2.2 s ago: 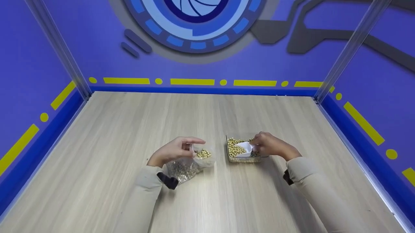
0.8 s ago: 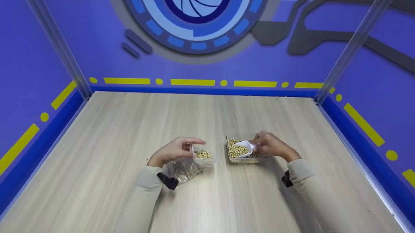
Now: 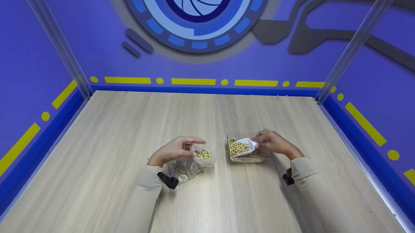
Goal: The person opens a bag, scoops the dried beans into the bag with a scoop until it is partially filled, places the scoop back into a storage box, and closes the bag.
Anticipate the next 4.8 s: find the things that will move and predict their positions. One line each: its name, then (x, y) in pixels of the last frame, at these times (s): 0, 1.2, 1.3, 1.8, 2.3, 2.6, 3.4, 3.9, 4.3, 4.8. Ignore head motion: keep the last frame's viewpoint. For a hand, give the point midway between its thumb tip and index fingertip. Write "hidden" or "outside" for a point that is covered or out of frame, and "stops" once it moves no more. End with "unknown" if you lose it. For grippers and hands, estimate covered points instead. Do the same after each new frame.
white plastic scoop: (245, 147) (247, 145) (247, 145) (246, 143) (243, 140) (239, 140) (223, 144) (220, 146) (218, 146) (216, 146)
right hand: (255, 146) (257, 145) (257, 145) (257, 143) (254, 140) (250, 140) (235, 143) (232, 145) (230, 146) (228, 147)

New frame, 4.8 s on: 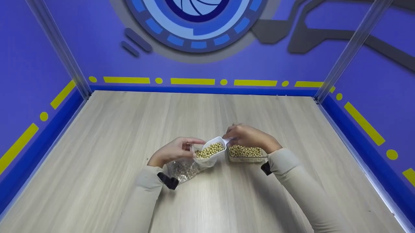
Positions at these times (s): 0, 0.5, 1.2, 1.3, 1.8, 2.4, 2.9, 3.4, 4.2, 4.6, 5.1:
white plastic scoop: (216, 146) (215, 146) (215, 142) (215, 140) (217, 136) (218, 135) (220, 134) (234, 131) (256, 133) (260, 136) (261, 138)
right hand: (228, 147) (227, 145) (226, 140) (225, 139) (227, 135) (228, 132) (232, 131) (245, 130) (267, 134) (270, 136) (271, 138)

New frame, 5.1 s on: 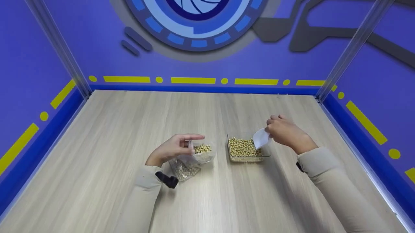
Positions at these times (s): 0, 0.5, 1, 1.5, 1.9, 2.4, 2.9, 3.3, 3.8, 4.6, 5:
white plastic scoop: (262, 138) (260, 141) (258, 142) (255, 143) (254, 142) (248, 143) stops
right hand: (272, 137) (269, 139) (269, 142) (267, 145) (266, 144) (260, 144) (254, 144) stops

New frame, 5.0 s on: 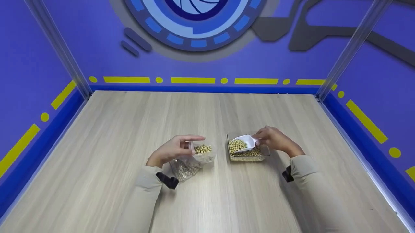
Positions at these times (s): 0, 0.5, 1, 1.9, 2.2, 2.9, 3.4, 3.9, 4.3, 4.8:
white plastic scoop: (245, 144) (246, 143) (246, 143) (246, 139) (242, 137) (232, 136) (223, 139) (219, 141) stops
right hand: (256, 144) (256, 143) (257, 143) (257, 140) (253, 138) (244, 137) (236, 139) (231, 139) stops

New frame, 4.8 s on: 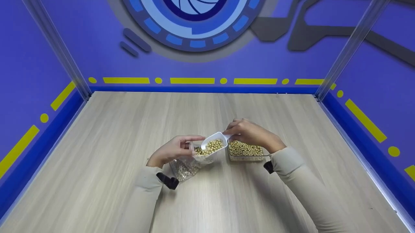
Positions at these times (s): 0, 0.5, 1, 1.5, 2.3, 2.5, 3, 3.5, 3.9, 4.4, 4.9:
white plastic scoop: (216, 142) (214, 142) (215, 141) (216, 139) (217, 137) (217, 137) (223, 135) (238, 133) (244, 138) (243, 143) (242, 143)
left hand: (202, 149) (202, 149) (202, 148) (202, 149) (201, 149) (201, 149) (201, 150) (200, 146) (196, 144) stops
right hand: (228, 141) (227, 141) (227, 140) (228, 138) (230, 135) (230, 135) (236, 134) (252, 134) (257, 139) (255, 144) (253, 142)

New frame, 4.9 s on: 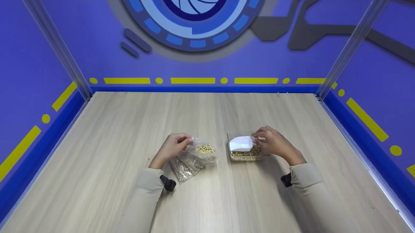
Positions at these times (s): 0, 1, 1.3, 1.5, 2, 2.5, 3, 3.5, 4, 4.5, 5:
clear plastic zip bag: (193, 160) (193, 159) (194, 159) (194, 160) (194, 159) (195, 158) (198, 156) (203, 153) (209, 147) stops
left hand: (196, 143) (196, 142) (195, 142) (196, 141) (194, 140) (194, 138) (195, 137) (196, 136) stops
right hand: (254, 141) (225, 158) (223, 158) (223, 158) (222, 154) (223, 149) (224, 144) (228, 139) (232, 132) stops

